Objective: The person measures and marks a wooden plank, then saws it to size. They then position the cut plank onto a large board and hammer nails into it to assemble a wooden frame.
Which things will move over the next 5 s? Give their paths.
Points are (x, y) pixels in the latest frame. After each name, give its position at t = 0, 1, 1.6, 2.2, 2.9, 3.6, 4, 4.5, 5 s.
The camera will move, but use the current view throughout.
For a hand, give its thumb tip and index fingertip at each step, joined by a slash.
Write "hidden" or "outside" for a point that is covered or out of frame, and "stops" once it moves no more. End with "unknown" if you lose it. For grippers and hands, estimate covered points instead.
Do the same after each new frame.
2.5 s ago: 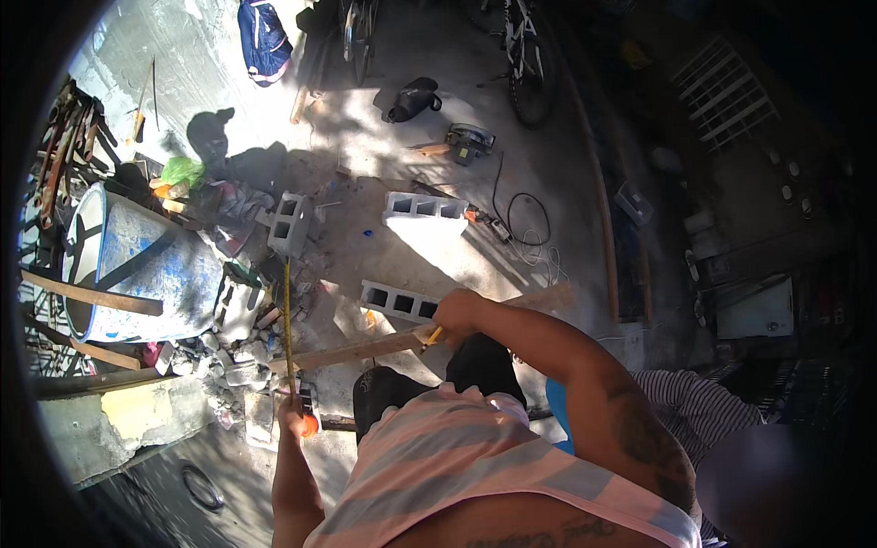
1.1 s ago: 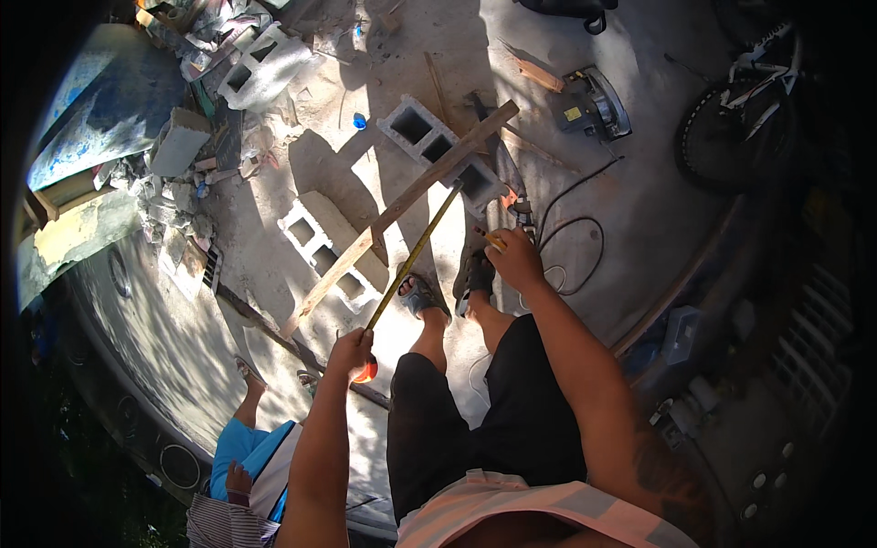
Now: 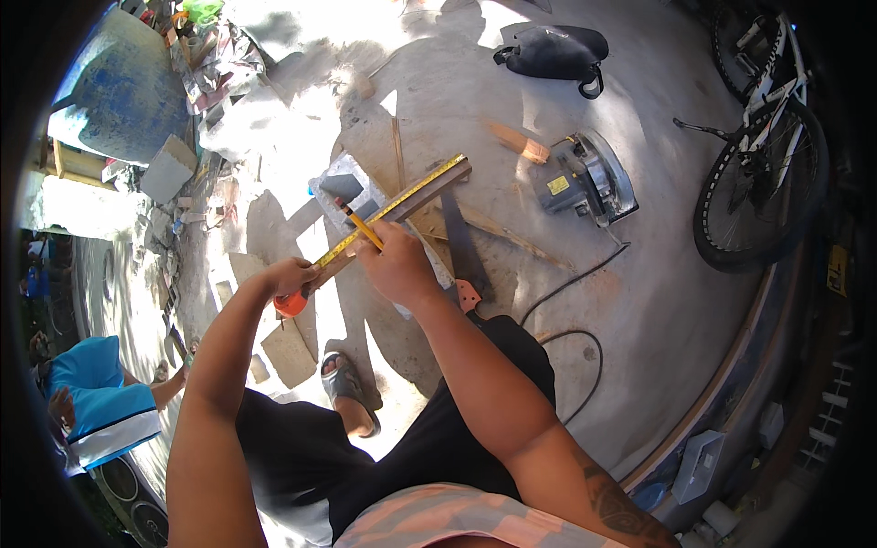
orange tape measure: (289, 301) (277, 317) (286, 333) stops
yellow pencil: (362, 226) (381, 224) (362, 222) (364, 254) (364, 253) (367, 253) (364, 250) (366, 246) (364, 253)
short wooden plank: (336, 264) (314, 294) (307, 298) (311, 299) (311, 299) (317, 297) stops
left hand: (318, 271)/(312, 286) (316, 283)/(314, 294) (318, 305)/(301, 302) (302, 295)/(301, 299) (305, 301)/(303, 301) (307, 303)/(304, 299) (305, 302)/(303, 298) (310, 301)/(304, 297) (314, 304)/(303, 298)
right hand: (358, 240)/(366, 233) (360, 229)/(359, 223) (339, 241)/(340, 234) (343, 265)/(342, 261) stops

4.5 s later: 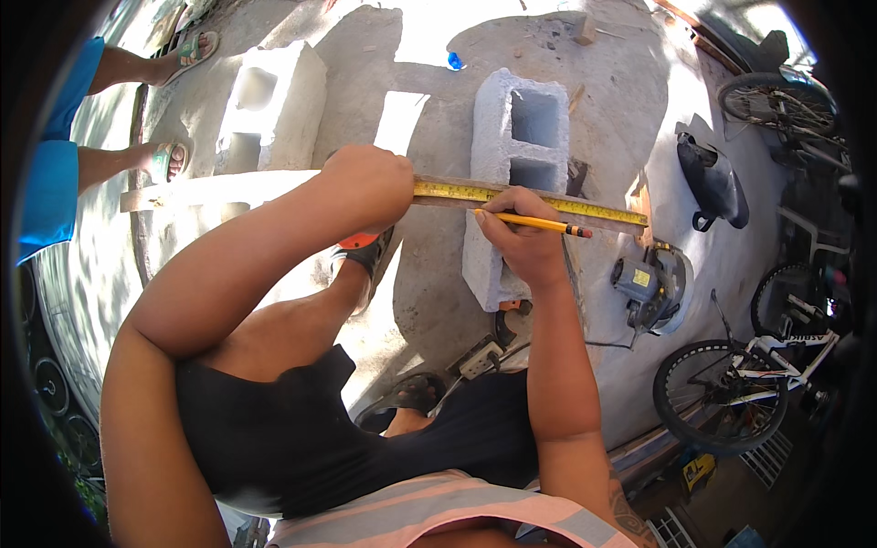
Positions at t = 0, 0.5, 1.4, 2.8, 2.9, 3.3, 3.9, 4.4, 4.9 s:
orange tape measure: (358, 240) (353, 235) (388, 215) (562, 383) stops
yellow pencil: (534, 222) (526, 226) (657, 336) hidden hidden (538, 359) stops
short wooden plank: (381, 188) (379, 187) (410, 186) (396, 169) (396, 169) (411, 154) (423, 171) (456, 167) (441, 178)
hand saw with orange handle: (508, 307) (508, 307) (508, 307) (508, 307) (508, 307) (551, 254) (583, 318) (644, 351) (590, 328)
left hand: (392, 201)/(383, 187) (394, 208)/(380, 186) (441, 197)/(418, 185) (560, 350)/(554, 325) (562, 340)/(557, 323) (420, 200)/(423, 151) (441, 207)/(445, 175) (502, 206)/(505, 172) (486, 210)/(501, 174)
right hand: (481, 214)/(490, 216) (479, 207)/(488, 208) (658, 309)/(655, 295) (560, 357)/(567, 354) (534, 340)/(541, 336) (499, 308)/(504, 303) (559, 376)/(556, 360) (599, 419)/(604, 404) (541, 385)/(558, 383)

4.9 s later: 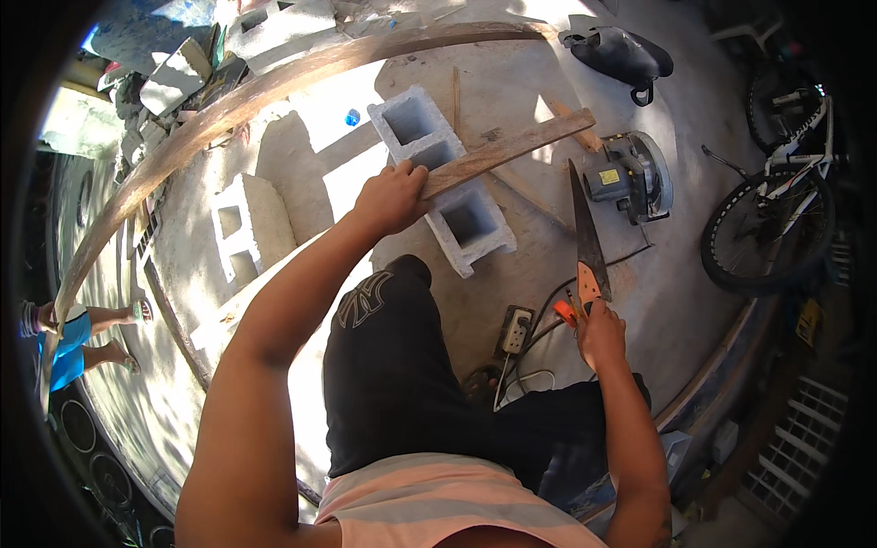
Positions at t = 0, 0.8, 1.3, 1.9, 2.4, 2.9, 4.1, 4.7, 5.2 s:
short wooden plank: (384, 205) (378, 197) (360, 169) (393, 163) (397, 195) (404, 203) (377, 223) (388, 230) (409, 225)
hand saw with orange handle: (586, 247) (569, 241) stops
gray cinder block: (441, 178) (430, 184) (425, 184) (431, 198) (382, 214) (389, 218) (425, 234) (417, 220) (431, 235)
left hand: (425, 206)/(419, 175) (423, 200)/(411, 172) (409, 176)/(397, 138) (438, 169)/(425, 134) (445, 201)/(438, 169) (451, 207)/(443, 178) (416, 229)/(415, 191) (417, 240)/(419, 203) (445, 233)/(448, 195)
right hand: (580, 323)/(595, 312) (476, 214)/(480, 187) (470, 219)/(474, 197) (470, 230)/(471, 207) (427, 280)/(436, 250) (437, 266)/(439, 236) (461, 264)/(464, 230) (457, 262)/(463, 233) (576, 293)/(590, 288)

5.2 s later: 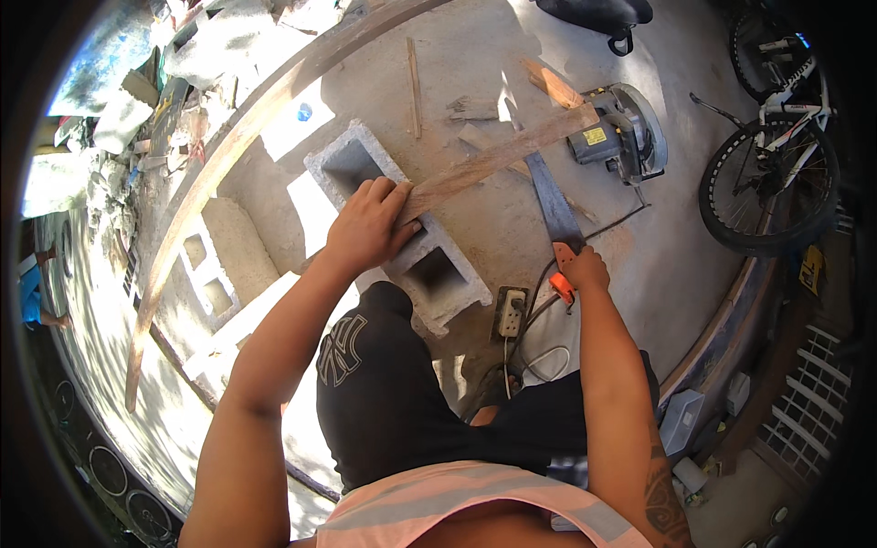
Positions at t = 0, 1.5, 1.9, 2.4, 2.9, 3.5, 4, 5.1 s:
short wooden plank: (373, 222) (382, 194) (380, 202) stops
hand saw with orange handle: (555, 208) (556, 209) (657, 237) (464, 191) (465, 197) (461, 191) stops
left hand: (412, 225)/(409, 184) (436, 183)/(415, 162) (431, 164)/(417, 169) (434, 164)/(416, 179) (427, 157)/(414, 174) stops
right hand: (568, 263)/(582, 256) (577, 274)/(587, 274) (646, 358)/(655, 322) (495, 261)/(501, 236) (486, 265)/(494, 226) (497, 262)/(492, 215) stops

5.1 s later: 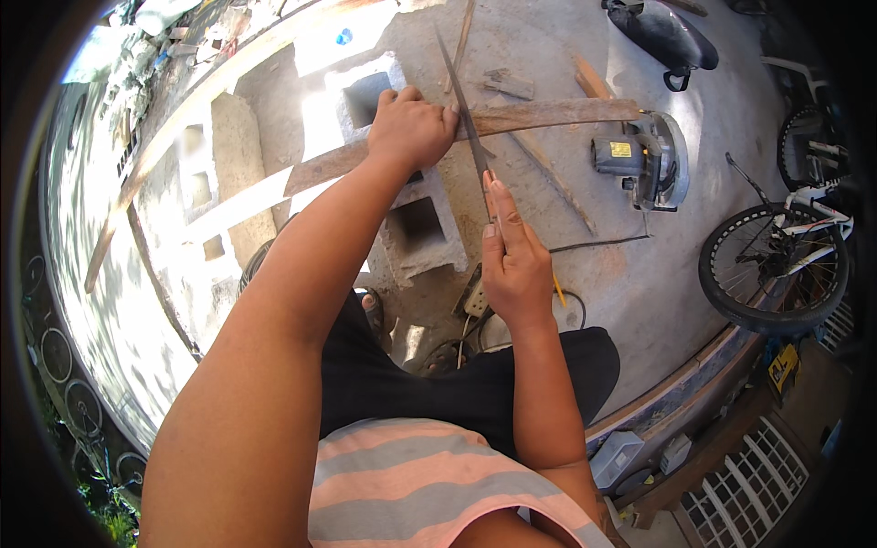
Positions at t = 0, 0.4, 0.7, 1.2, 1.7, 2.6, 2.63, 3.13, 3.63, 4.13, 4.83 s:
short wooden plank: (391, 142) (390, 142) (394, 143) (396, 144) (395, 150) (395, 157) (394, 152) (394, 155) (386, 158) stops
hand saw with orange handle: (474, 142) (482, 160) (470, 114) (470, 102) (466, 101) (466, 92) (466, 90) (467, 93) (460, 100) (465, 109) (495, 190)
left hand: (453, 106)/(434, 125) (454, 109)/(434, 127) (455, 110)/(436, 127) (458, 110)/(438, 129) (457, 118)/(439, 131) (448, 153)/(438, 136) stops
right hand: (492, 228)/(500, 176) (502, 254)/(509, 202) (489, 200)/(492, 146) (484, 192)/(491, 137) (482, 193)/(490, 135) (491, 201)/(494, 141) (491, 192)/(494, 133) (489, 175)/(494, 121) (486, 185)/(488, 135) (499, 193)/(494, 146) (543, 307)/(544, 237)

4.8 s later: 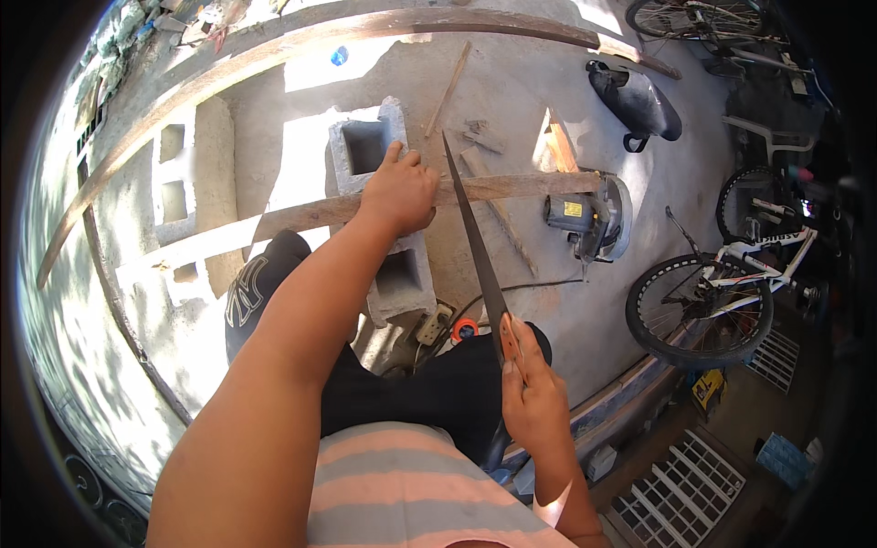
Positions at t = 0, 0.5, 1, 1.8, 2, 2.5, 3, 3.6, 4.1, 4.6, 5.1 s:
hand saw with orange handle: (482, 267) (477, 249) (469, 243) (454, 151) (456, 148) (480, 288) (485, 288) (462, 222) (465, 202) (464, 172) (457, 155)
left hand: (425, 209)/(416, 187) (424, 214)/(417, 193) (429, 207)/(421, 189) (429, 203)/(418, 181) (429, 201)/(416, 176) (430, 217)/(416, 193) (428, 216)/(415, 192) (428, 217)/(415, 193) (435, 219)/(425, 195) stops
right hand: (511, 361)/(518, 311) (506, 351)/(510, 302) (483, 344)/(482, 295) (467, 211)/(474, 159) (462, 221)/(474, 172) (493, 375)/(508, 332) (512, 403)/(525, 361) (488, 316)/(495, 268) (488, 285)/(499, 239) (487, 259)/(498, 210) (475, 243)/(488, 198)

